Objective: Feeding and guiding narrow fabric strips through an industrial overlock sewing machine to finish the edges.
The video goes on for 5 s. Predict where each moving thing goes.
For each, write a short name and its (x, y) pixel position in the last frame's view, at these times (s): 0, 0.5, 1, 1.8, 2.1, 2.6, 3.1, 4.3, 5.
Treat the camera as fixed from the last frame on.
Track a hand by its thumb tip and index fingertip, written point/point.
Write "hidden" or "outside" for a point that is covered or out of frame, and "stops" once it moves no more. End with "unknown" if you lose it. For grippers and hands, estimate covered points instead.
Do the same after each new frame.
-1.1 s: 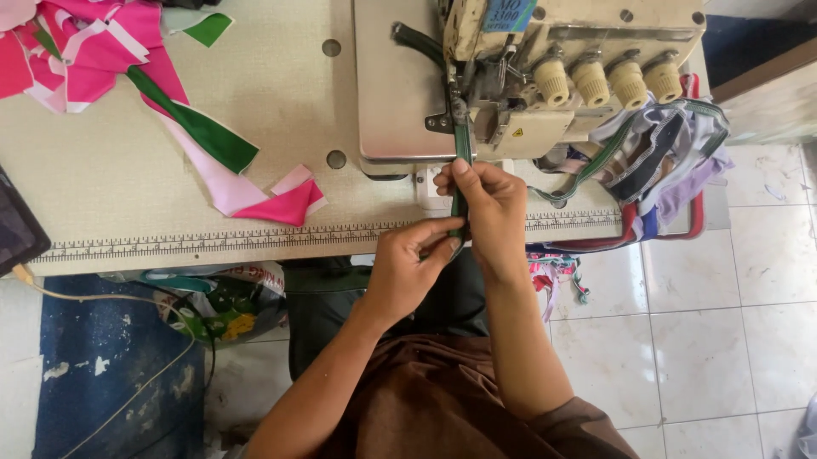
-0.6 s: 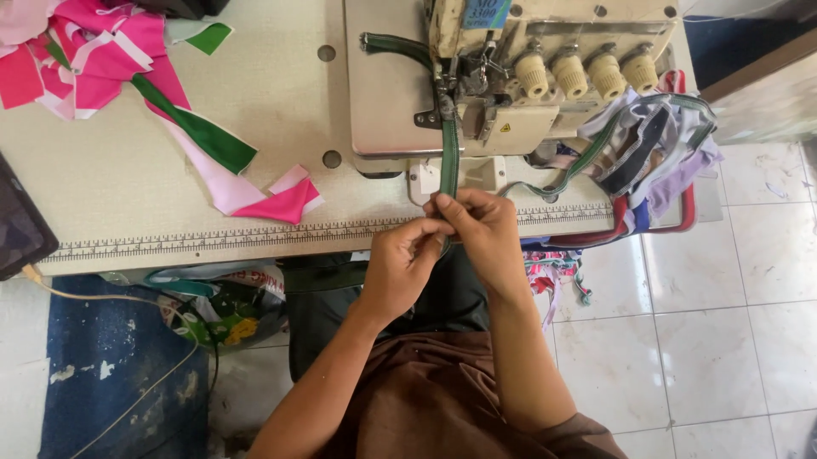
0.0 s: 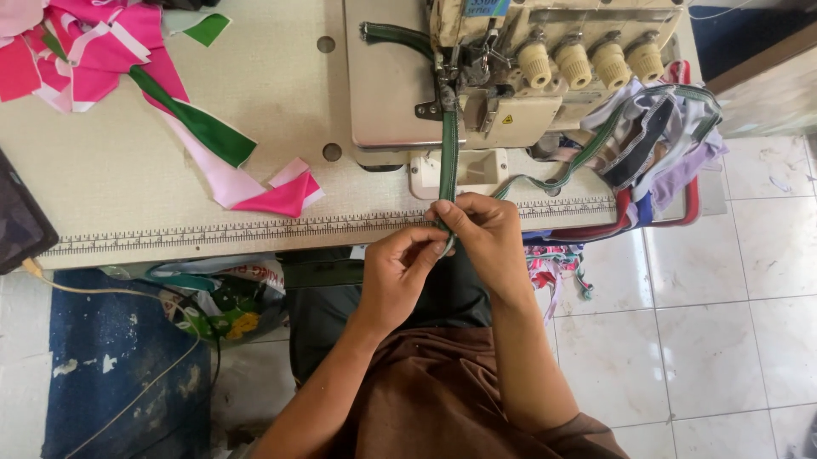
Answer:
long dark green fabric strip: (448, 166) (452, 145) (450, 157) (458, 157) (453, 142) (449, 132) (447, 147) (453, 139) (448, 137)
left hand: (442, 239)/(446, 234) (447, 157)/(450, 180) (447, 175)/(452, 189) (466, 179)/(467, 194) (459, 166)/(460, 182) (429, 168)/(435, 160) (445, 226)/(436, 222) (435, 225)/(447, 234) (440, 218)/(445, 222)
right hand: (435, 200)/(435, 212) (442, 208)/(451, 215) (440, 202)/(430, 218) (469, 219)/(454, 232) (455, 198)/(445, 212) (460, 151)/(445, 165) (433, 196)/(437, 197) (452, 172)/(449, 177) (457, 167)/(442, 177)

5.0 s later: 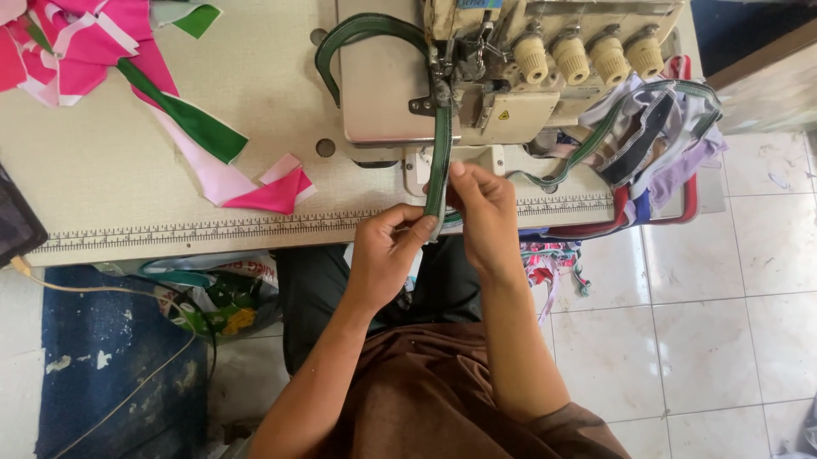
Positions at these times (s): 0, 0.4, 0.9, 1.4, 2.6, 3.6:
left hand: (433, 218)/(439, 221) (445, 227)/(437, 228) (450, 237)/(440, 233) (438, 215)/(433, 210) (441, 225)/(449, 227) (437, 212)/(432, 192)
right hand: (451, 164)/(435, 175) (433, 192)/(434, 188) (448, 176)/(452, 180) (442, 145)/(441, 154) (441, 190)/(446, 193) (445, 145)/(440, 150)

